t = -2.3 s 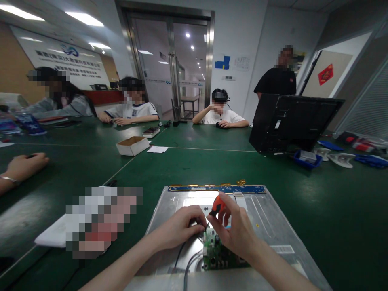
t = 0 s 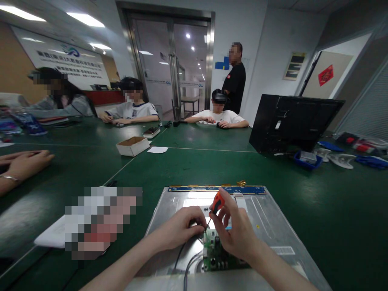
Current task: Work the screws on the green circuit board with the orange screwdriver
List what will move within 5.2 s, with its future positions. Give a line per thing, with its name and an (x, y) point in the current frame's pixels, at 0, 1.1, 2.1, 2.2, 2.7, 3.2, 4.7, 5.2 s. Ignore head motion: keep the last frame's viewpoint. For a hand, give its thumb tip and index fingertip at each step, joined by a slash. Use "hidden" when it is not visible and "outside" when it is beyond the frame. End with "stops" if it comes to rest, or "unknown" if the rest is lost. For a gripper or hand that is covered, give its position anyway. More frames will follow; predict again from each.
orange and black screwdriver: (216, 204) (214, 205) (217, 204) (217, 205) (218, 206) (223, 208) (222, 208) (217, 205)
right hand: (216, 216)/(219, 189) (214, 217)/(217, 190) (216, 215)/(219, 191) (215, 215)/(220, 194) (216, 216)/(217, 199) (218, 215)/(226, 200) (217, 214)/(221, 199) (220, 214)/(218, 194)

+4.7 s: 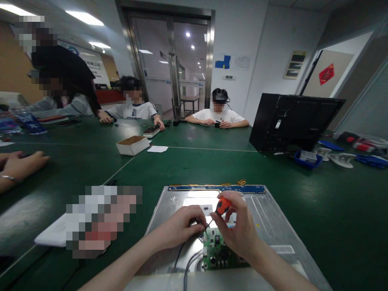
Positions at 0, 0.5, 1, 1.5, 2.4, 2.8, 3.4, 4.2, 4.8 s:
orange and black screwdriver: (222, 207) (217, 205) (214, 208) (220, 206) (219, 208) (217, 204) (218, 207) (219, 205) (224, 208)
right hand: (217, 213)/(221, 198) (220, 213)/(218, 194) (218, 214)/(212, 196) (217, 212)/(220, 194) (216, 214)/(216, 199) (221, 213)/(220, 190) (216, 213)/(215, 196) (217, 211)/(217, 194) (216, 213)/(220, 197)

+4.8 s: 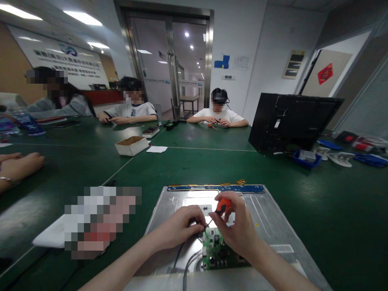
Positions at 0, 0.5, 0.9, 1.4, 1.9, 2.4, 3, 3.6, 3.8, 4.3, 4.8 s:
orange and black screwdriver: (222, 208) (217, 202) (219, 206) (219, 203) (217, 203) (220, 205) (222, 206) (219, 203) (222, 206) (217, 202) (215, 204)
right hand: (215, 212)/(219, 197) (219, 211)/(217, 189) (216, 211)/(216, 196) (216, 212)/(219, 190) (218, 212)/(217, 190) (217, 210)/(218, 193) (217, 212)/(221, 196) (219, 213)/(220, 190) (216, 213)/(220, 196) (220, 211)/(219, 188) (221, 209)/(214, 194)

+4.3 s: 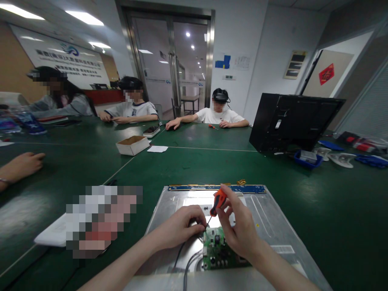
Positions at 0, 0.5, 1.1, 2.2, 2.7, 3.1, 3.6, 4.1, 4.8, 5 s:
orange and black screwdriver: (218, 202) (216, 204) (225, 205) (217, 202) (225, 207) (218, 206) (223, 207) (206, 199) (214, 198) (213, 198)
right hand: (221, 211)/(220, 188) (222, 209)/(215, 194) (220, 210)/(227, 197) (223, 210)/(219, 193) (220, 212)/(226, 198) (222, 212)/(219, 193) (219, 212)/(223, 197) (191, 203)/(201, 200) (203, 201)/(213, 199) (209, 201)/(211, 198)

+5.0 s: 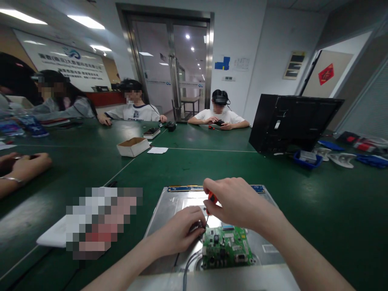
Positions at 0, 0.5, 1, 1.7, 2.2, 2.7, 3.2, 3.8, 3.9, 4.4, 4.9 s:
orange and black screwdriver: (212, 199) (211, 201) (211, 202) (210, 205) (211, 203) (210, 203) (210, 202) (210, 202) (210, 202) (218, 193) (225, 187)
left hand: (201, 230)/(204, 232) (201, 230)/(206, 231) (201, 230)/(206, 231) (201, 229)/(205, 230) (200, 230)/(203, 232) (201, 229)/(206, 230) (202, 228)/(205, 229) (201, 230)/(206, 232) (202, 230)/(206, 232) (203, 230)/(206, 231) (198, 217)/(209, 208)
right hand: (208, 202)/(210, 199) (207, 204)/(207, 202) (207, 207)/(205, 202) (202, 213)/(206, 207) (204, 208)/(207, 205) (206, 209)/(205, 203) (209, 206)/(204, 200) (205, 209)/(204, 201) (207, 207)/(204, 200) (214, 198)/(211, 191) (221, 191)/(220, 185)

